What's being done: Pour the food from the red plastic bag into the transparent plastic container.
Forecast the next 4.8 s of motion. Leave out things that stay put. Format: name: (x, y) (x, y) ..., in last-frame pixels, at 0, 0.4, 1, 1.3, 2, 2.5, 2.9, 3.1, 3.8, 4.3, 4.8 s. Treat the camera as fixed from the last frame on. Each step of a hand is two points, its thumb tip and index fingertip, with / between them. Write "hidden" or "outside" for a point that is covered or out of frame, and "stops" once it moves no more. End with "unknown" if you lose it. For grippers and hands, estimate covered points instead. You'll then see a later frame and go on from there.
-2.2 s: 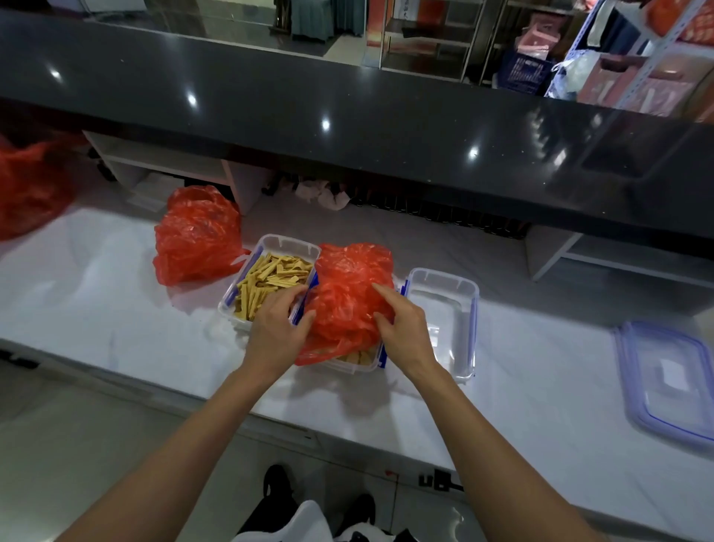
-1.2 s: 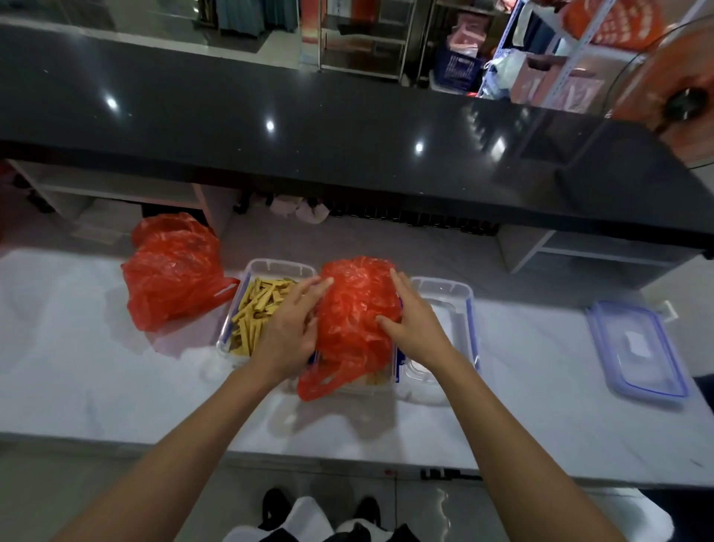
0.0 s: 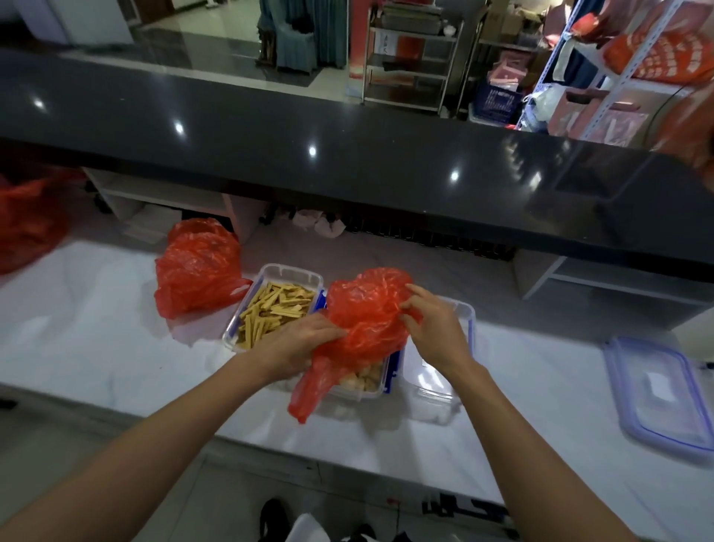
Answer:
red plastic bag: (359, 324) (375, 328) (380, 349) (384, 327) (348, 293) (110, 267) outside outside (38, 268) outside outside
red plastic bag of ginger: (30, 220) (30, 220) (30, 220) (30, 220) (30, 220) (30, 220) (30, 220) (30, 220) (30, 220) (30, 220) outside
left hand: (327, 363)/(347, 330) (342, 365)/(361, 337) (335, 355)/(348, 343) (338, 326)/(341, 326) (278, 276)/(292, 264) (53, 264)/(59, 253) outside outside outside/(20, 258) outside outside
right hand: (405, 316)/(399, 312) (417, 317)/(413, 311) (422, 343)/(415, 338) (431, 313)/(428, 308) (401, 263)/(400, 252) (175, 215)/(174, 198) (6, 232)/(0, 220) (26, 233)/(21, 226) (84, 249)/(93, 228) outside outside

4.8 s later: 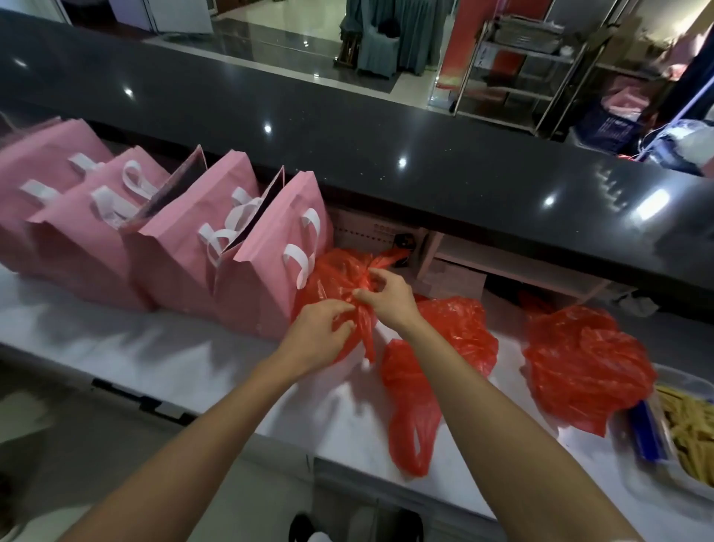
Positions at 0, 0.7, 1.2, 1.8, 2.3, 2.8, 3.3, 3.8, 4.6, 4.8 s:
red plastic bag of ginger: (338, 293) (359, 337) (459, 386) outside outside outside outside outside outside outside
left hand: (347, 322)/(357, 308) (358, 298)/(359, 275) (513, 346)/(517, 324) outside outside outside outside outside outside outside
right hand: (353, 293)/(368, 272) (383, 303)/(373, 284) (549, 361)/(546, 330) outside outside outside outside outside outside outside

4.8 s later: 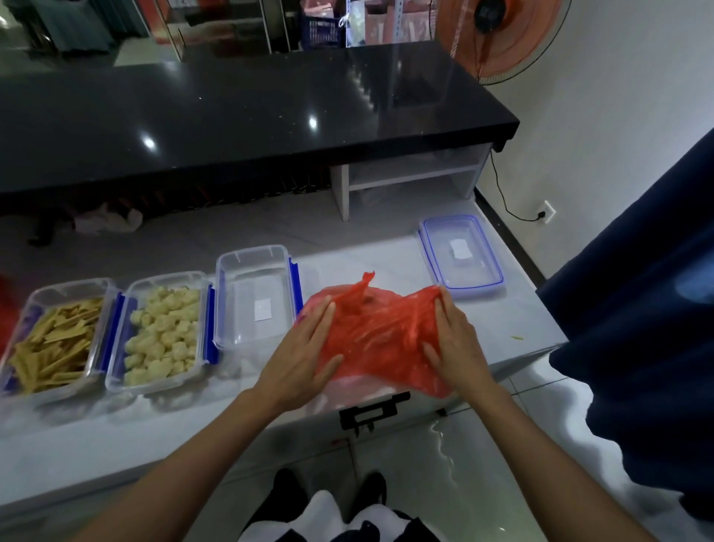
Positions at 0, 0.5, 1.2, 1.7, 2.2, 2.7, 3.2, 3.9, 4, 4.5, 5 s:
red plastic bag of ginger: (376, 335) (374, 327) (385, 343) (380, 307) (264, 275) (249, 288) (255, 281) (243, 292) (245, 291) (241, 279) (261, 271)
left hand: (343, 352)/(332, 304) (357, 340)/(350, 293) (364, 367)/(365, 315) (353, 307)/(353, 289) (238, 287)/(250, 293) (225, 297)/(216, 279) (222, 317)/(237, 278) (229, 338)/(227, 295) (228, 332)/(229, 298) (242, 342)/(216, 276) (238, 286)/(238, 261)
right hand: (421, 343)/(440, 293) (402, 345)/(409, 296) (407, 354)/(402, 319) (395, 311)/(388, 298) (286, 260)/(283, 271) (262, 263)/(271, 264) (259, 269)/(265, 232) (269, 333)/(259, 296) (275, 327)/(262, 305) (265, 271)/(254, 276) (265, 238)/(259, 242)

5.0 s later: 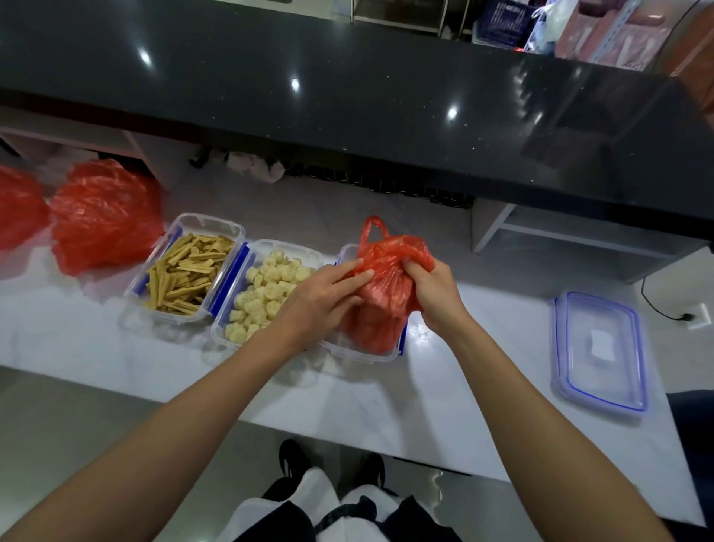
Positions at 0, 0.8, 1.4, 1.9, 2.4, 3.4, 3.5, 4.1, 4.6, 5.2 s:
red plastic bag of ginger: (385, 288) (359, 300) (375, 275) (391, 256) (416, 278) (414, 261) (406, 266) (214, 212) outside outside
left hand: (358, 296)/(367, 269) (328, 333)/(339, 295) (342, 263)/(353, 248) (346, 243)/(351, 225) (376, 299)/(387, 279) (366, 247)/(381, 232) (358, 258)/(369, 237) (168, 242)/(170, 199) outside outside
right hand: (402, 255)/(394, 256) (376, 333)/(369, 305) (409, 248)/(395, 235) (431, 228)/(423, 208) (447, 277)/(437, 259) (453, 247)/(445, 229) (445, 253)/(435, 234) (283, 211)/(263, 186) outside (50, 221)/(25, 203)

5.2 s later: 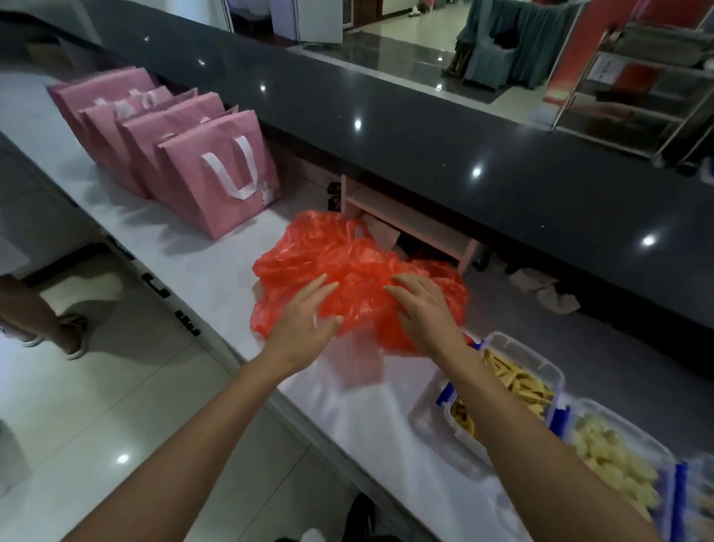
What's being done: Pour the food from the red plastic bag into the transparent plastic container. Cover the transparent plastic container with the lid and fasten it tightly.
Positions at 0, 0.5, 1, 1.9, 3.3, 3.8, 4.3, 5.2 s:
red plastic bag of ginger: (353, 286) (363, 304) (352, 317) stops
left hand: (339, 318)/(337, 284) (337, 329)/(345, 316) (429, 402)/(448, 390) outside outside outside outside outside
right hand: (403, 309)/(392, 288) (393, 332)/(387, 308) (490, 435)/(494, 405) outside outside outside outside outside

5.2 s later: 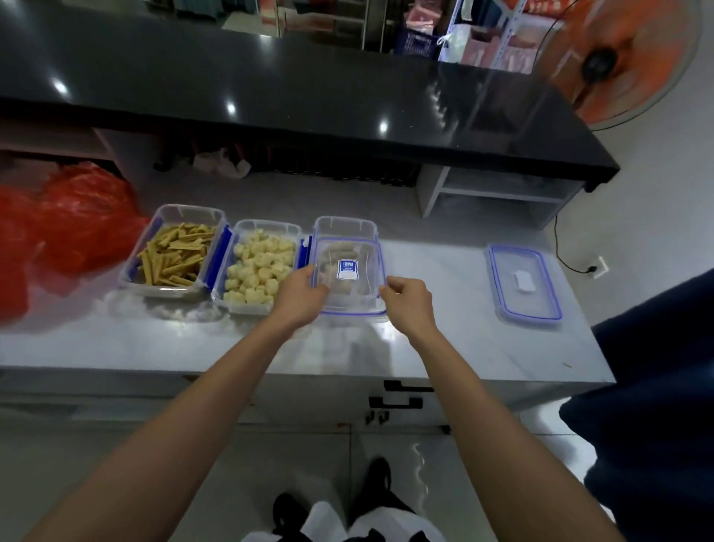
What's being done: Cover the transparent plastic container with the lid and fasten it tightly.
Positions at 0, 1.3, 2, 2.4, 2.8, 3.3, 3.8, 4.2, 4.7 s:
transparent container with blue latches: (346, 263) (346, 263) (369, 255) (383, 250) (389, 249) stops
clear lid with blue rim: (348, 275) (359, 249) (371, 246) (384, 242) (389, 242) stops
clear lid with blue rim: (523, 283) (523, 283) (523, 283) (523, 283) (519, 282) (521, 283) (528, 264) (469, 211) (336, 240)
left hand: (323, 285)/(324, 269) (329, 261)/(338, 255) (346, 253)/(345, 245) (352, 246)/(355, 242) (459, 273)/(465, 259) (501, 316)/(513, 308) (521, 264)/(525, 263) (483, 210)/(477, 216) (303, 236)/(315, 236)
right hand: (389, 291)/(386, 304) (389, 268)/(395, 256) (399, 265)/(398, 256) (409, 261)/(407, 256) (530, 289)/(537, 281) (571, 323)/(563, 322) (565, 287)/(566, 278) (481, 257)/(493, 239) (376, 263)/(380, 246)

